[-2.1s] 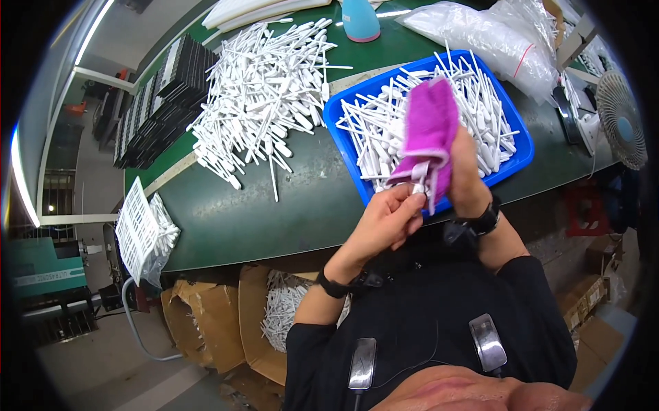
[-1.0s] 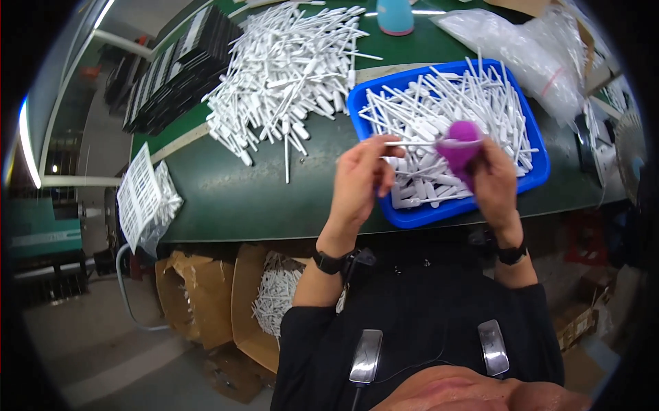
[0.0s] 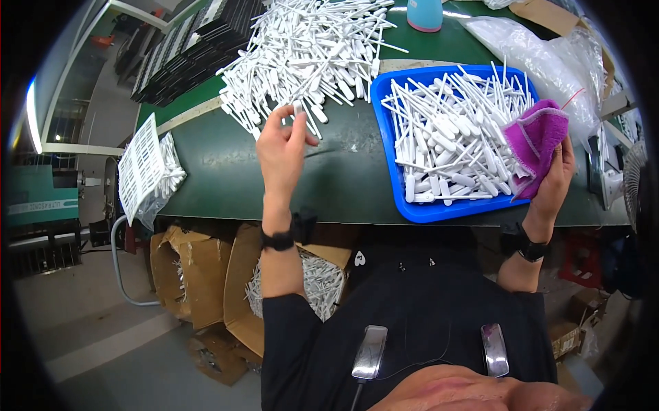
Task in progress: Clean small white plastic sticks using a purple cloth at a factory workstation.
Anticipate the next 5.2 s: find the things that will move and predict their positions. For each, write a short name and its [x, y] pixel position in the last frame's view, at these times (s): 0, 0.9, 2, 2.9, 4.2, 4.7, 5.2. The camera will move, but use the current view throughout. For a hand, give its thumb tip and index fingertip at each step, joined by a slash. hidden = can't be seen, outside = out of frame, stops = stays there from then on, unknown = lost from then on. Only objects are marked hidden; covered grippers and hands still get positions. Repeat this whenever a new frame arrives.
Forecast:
purple cloth: [535, 144] [493, 163] [447, 156] [422, 197] [480, 180] [478, 180] [468, 136]
white plastic stick: [298, 105] [346, 128] [422, 175] [394, 144] hidden hidden hidden
white plastic stick: hidden hidden hidden hidden [315, 132] [320, 128] [351, 125]
left hand: [304, 118]/[297, 120] [347, 141]/[349, 127] [443, 188]/[442, 202] [354, 103]/[374, 116] [313, 145]/[321, 148] [311, 140]/[325, 143] [351, 141]/[364, 145]
right hand: [554, 137]/[550, 116] [515, 144]/[495, 122] [463, 146]/[442, 153] [430, 193]/[428, 176] [492, 153]/[473, 159] [490, 150]/[471, 154] [504, 131]/[475, 115]

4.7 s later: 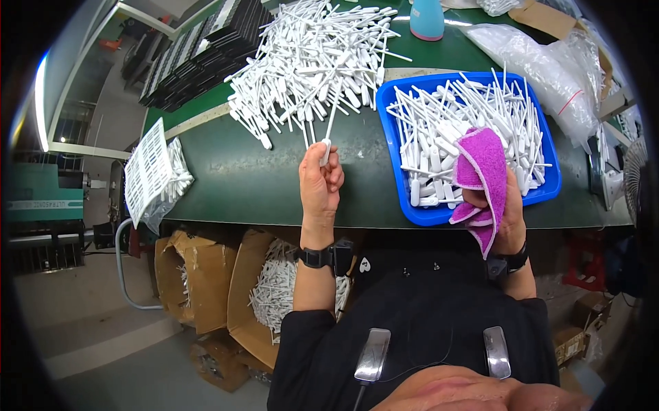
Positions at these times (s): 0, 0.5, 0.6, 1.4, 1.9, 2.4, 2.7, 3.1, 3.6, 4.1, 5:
purple cloth: [481, 183] [471, 141] [452, 140] [442, 158] [430, 189] [498, 150] [532, 121] [537, 121] [563, 125] [450, 179] [462, 148]
white plastic stick: [328, 134] [358, 130] [421, 157] [442, 188] [394, 153] hidden hidden hidden hidden hidden hidden
white plastic stick: hidden hidden hidden hidden hidden hidden hidden hidden [312, 146] [348, 133] [415, 157]
left hand: [319, 145]/[333, 148] [358, 146]/[371, 149] [410, 160]/[415, 162] [432, 185]/[430, 195] [359, 119]/[382, 134] [376, 130]/[392, 135] [317, 128]/[310, 130] [309, 125]/[296, 124] [318, 145]/[309, 139] [340, 145]/[353, 129] [405, 163]/[410, 150]
right hand: [492, 153]/[474, 157] [505, 134]/[477, 120] [491, 134]/[463, 123] [457, 155]/[437, 155] [435, 191]/[422, 189] [507, 160]/[497, 156] [537, 130]/[540, 128] [543, 130]/[545, 125] [566, 137]/[558, 132] [475, 156]/[448, 163] [490, 138]/[465, 131]

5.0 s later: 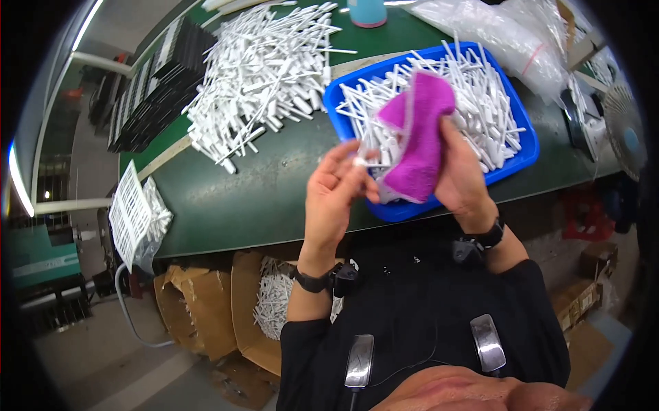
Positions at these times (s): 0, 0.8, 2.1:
purple cloth: [418, 136] [399, 157] [378, 207]
white plastic stick: [369, 157] hidden [330, 174]
left hand: [359, 165]/[363, 150] [395, 195]/[402, 200] [334, 166]/[344, 164]
right hand: [447, 118]/[418, 116] [419, 132]/[392, 137] [376, 198]/[365, 215]

